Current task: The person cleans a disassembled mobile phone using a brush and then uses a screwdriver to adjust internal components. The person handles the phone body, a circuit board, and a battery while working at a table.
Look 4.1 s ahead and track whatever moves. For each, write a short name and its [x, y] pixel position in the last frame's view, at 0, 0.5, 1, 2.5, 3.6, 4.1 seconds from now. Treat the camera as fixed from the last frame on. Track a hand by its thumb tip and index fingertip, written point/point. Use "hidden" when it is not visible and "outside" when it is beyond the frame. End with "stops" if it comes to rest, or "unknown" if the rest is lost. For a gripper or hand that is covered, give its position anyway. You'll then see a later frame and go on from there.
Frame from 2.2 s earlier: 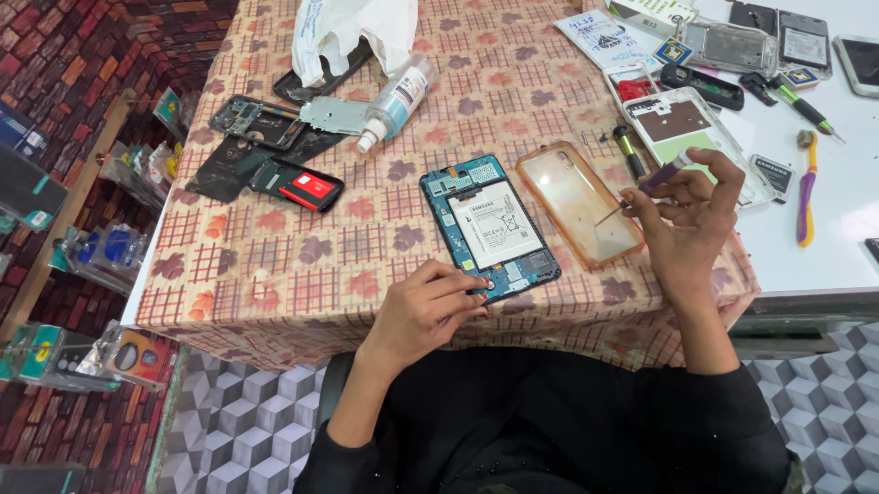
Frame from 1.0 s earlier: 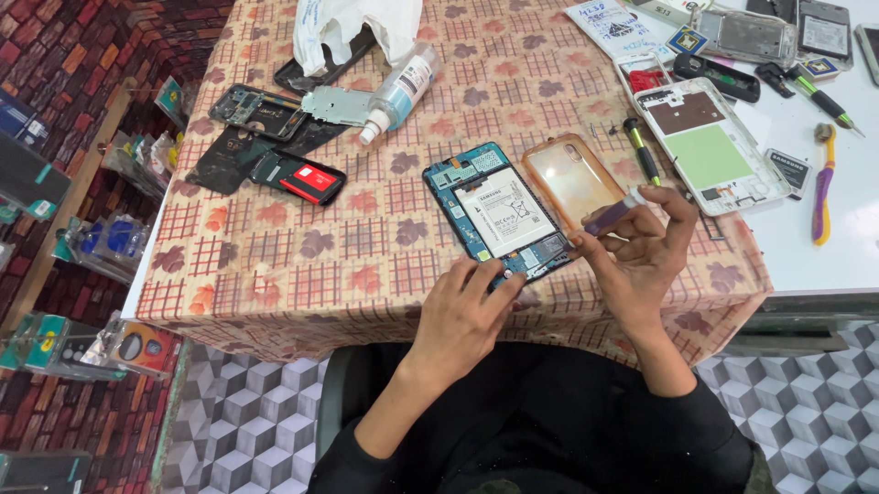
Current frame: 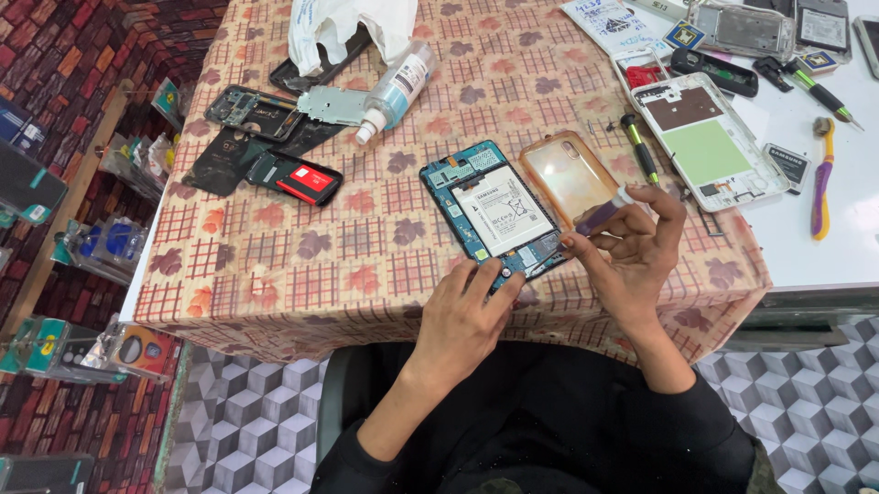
purple and white screwdriver: [591, 222] [580, 232] [561, 242] [683, 183] [679, 189] [605, 218]
left hand: [507, 304]/[516, 273] [507, 302]/[517, 273] [507, 303]/[516, 273] [532, 310]/[533, 263] stops
right hand: [570, 232]/[633, 191] [563, 250]/[614, 208] [551, 260]/[587, 216] [658, 196]/[733, 165] [654, 198]/[731, 168] [584, 225]/[655, 176]

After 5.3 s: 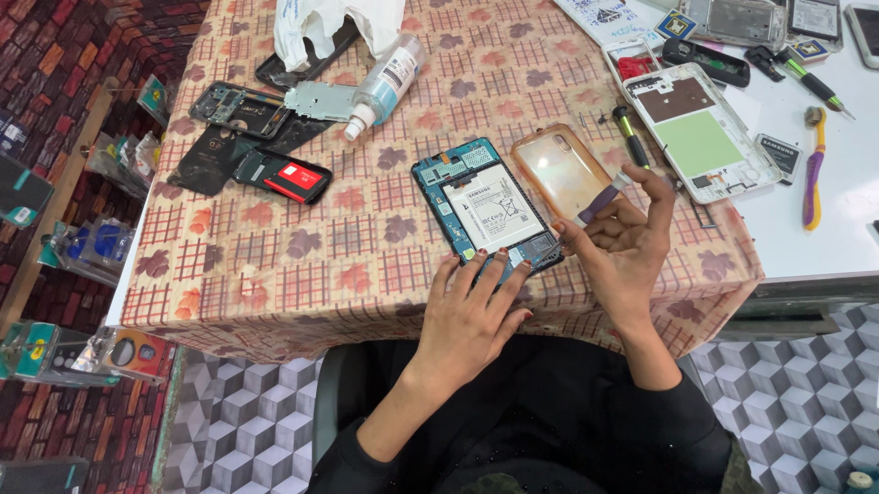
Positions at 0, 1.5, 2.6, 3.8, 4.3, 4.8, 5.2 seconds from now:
purple and white screwdriver: [591, 211] [601, 213] [547, 234] [549, 242] [607, 209] [703, 181] [683, 184]
left hand: [528, 312]/[521, 263] [526, 308]/[528, 264] [505, 300]/[513, 258] [474, 303]/[505, 260] [439, 302]/[461, 253] [442, 297]/[441, 278] [476, 291]/[472, 278]
right hand: [561, 220]/[626, 168] [572, 223]/[645, 176] [544, 256]/[571, 212] [535, 258]/[579, 209] [591, 217]/[664, 183] [679, 197]/[773, 170] [658, 199]/[748, 161]

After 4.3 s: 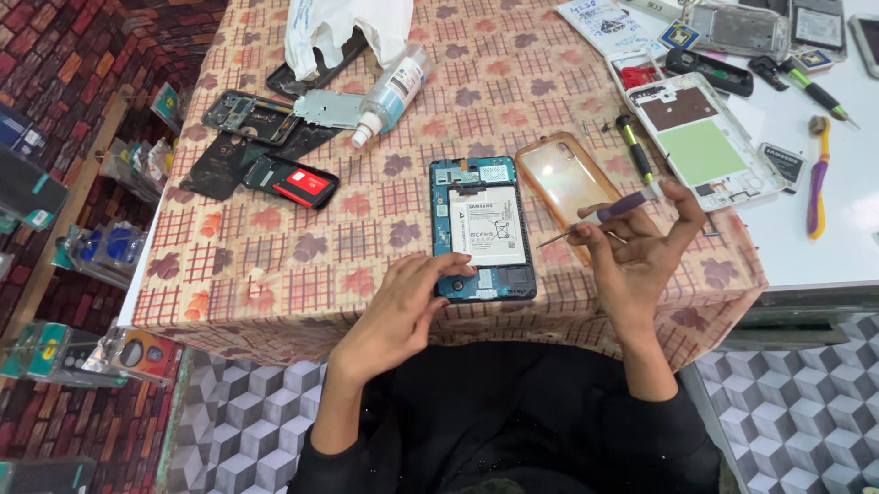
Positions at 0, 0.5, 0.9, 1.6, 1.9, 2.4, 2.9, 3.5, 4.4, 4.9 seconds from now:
opened blue Samsung tablet with white battery: [482, 228] [483, 227] [491, 215] [492, 215] [492, 216] [491, 216] [484, 230] [486, 234] [488, 238] [485, 253]
purple and white screwdriver: [604, 215] [699, 189] [679, 192] [625, 186] [629, 186] [632, 188] [636, 187] [637, 186] [644, 183] [634, 186]
left hand: [440, 305]/[463, 257] [444, 300]/[443, 282] [477, 295]/[472, 282] [465, 293]/[466, 284] [464, 295]/[464, 287] [506, 317]/[501, 263] [450, 308]/[440, 257] [478, 323]/[454, 281] [466, 323]/[474, 325] [470, 334]/[479, 315]
right hand: [589, 223]/[660, 191] [676, 205]/[766, 179] [655, 207]/[742, 170] [611, 195]/[663, 157] [616, 196]/[669, 158] [619, 199]/[676, 160] [620, 198]/[682, 158] [626, 201]/[692, 161] [629, 200]/[693, 161] [622, 200]/[675, 171]

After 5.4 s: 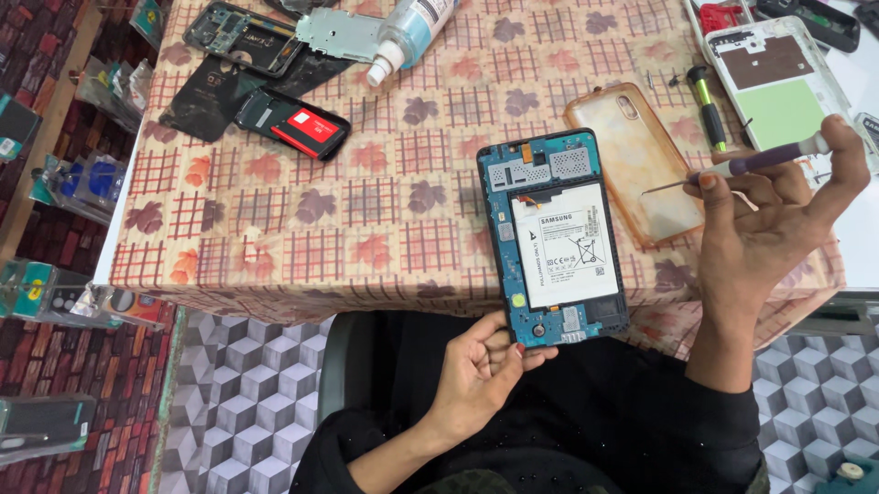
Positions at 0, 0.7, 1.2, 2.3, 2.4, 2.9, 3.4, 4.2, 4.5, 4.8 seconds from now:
opened blue Samsung tablet with white battery: [551, 236] [557, 241] [574, 257] [463, 200] [462, 201] [460, 201] [454, 225] [452, 230] stops
left hand: [524, 343]/[537, 324] [517, 339]/[534, 324] [504, 328]/[523, 327] [296, 266]/[293, 202] [303, 262]/[273, 201] [512, 276]/[499, 218] [506, 297]/[482, 264] [504, 289]/[519, 266] stops
right hand: [715, 182]/[810, 155] [712, 187]/[810, 153] [717, 184]/[816, 150] [717, 176]/[831, 135] [717, 178]/[830, 140] [724, 184]/[842, 143] [722, 182]/[834, 140] [724, 186]/[826, 142] [726, 183]/[830, 143] [729, 188]/[860, 154]

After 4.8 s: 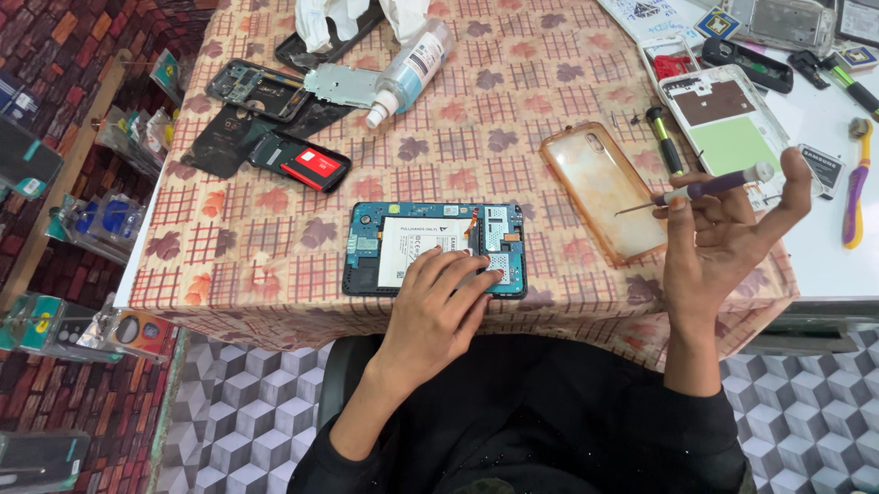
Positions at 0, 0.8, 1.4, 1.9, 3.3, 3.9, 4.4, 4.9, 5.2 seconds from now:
purple and white screwdriver: [698, 189] [601, 216] [571, 239] [565, 241] [588, 264] [585, 266] [585, 266] [570, 255] [532, 258]
left hand: [485, 299]/[492, 276] [492, 312]/[487, 292] [502, 309]/[501, 276] stops
right hand: [678, 205]/[778, 174] [586, 224]/[667, 191] [557, 253]/[622, 207] [552, 258]/[612, 211] [578, 270]/[644, 248] [576, 272]/[639, 250] [577, 273]/[642, 251] [558, 268]/[612, 233] [531, 274]/[551, 244]

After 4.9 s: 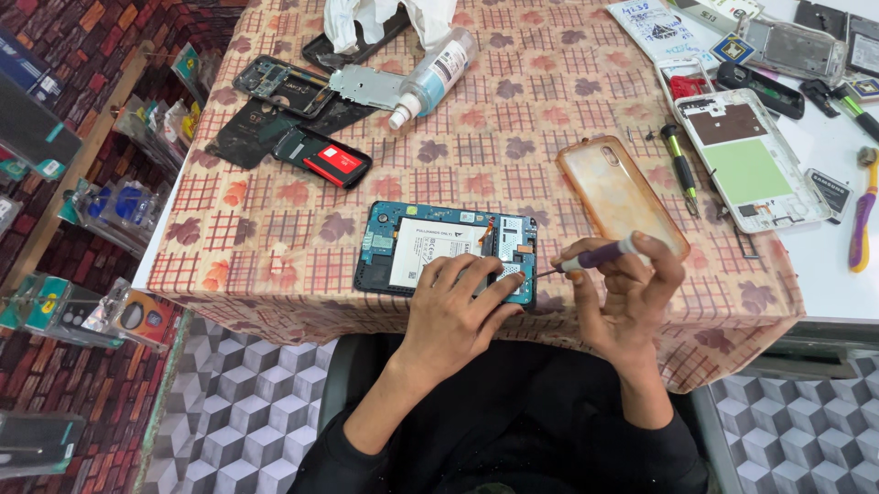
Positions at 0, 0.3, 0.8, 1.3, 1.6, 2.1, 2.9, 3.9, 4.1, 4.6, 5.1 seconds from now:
purple and white screwdriver: [589, 258] [553, 259] [555, 250] [554, 254] [563, 245] [540, 257] [558, 242] [575, 229] [577, 230] [587, 234] [585, 234]
left hand: [519, 308]/[517, 278] [519, 307]/[518, 276] [517, 305]/[515, 276] [517, 304]/[516, 276] [517, 306]/[516, 276] [517, 305]/[516, 275] [516, 309]/[516, 278] [515, 310]/[521, 271] [549, 388]/[557, 340] outside/[574, 446] [572, 493]/[586, 438]
right hand: [575, 271]/[632, 239] [549, 275]/[574, 244] [539, 269]/[577, 231] [546, 269]/[582, 237] [549, 261]/[593, 227] [537, 269]/[563, 232] [546, 268]/[585, 223] [554, 243]/[621, 191] [563, 234]/[621, 181] [567, 238]/[626, 196] [565, 243]/[624, 197]

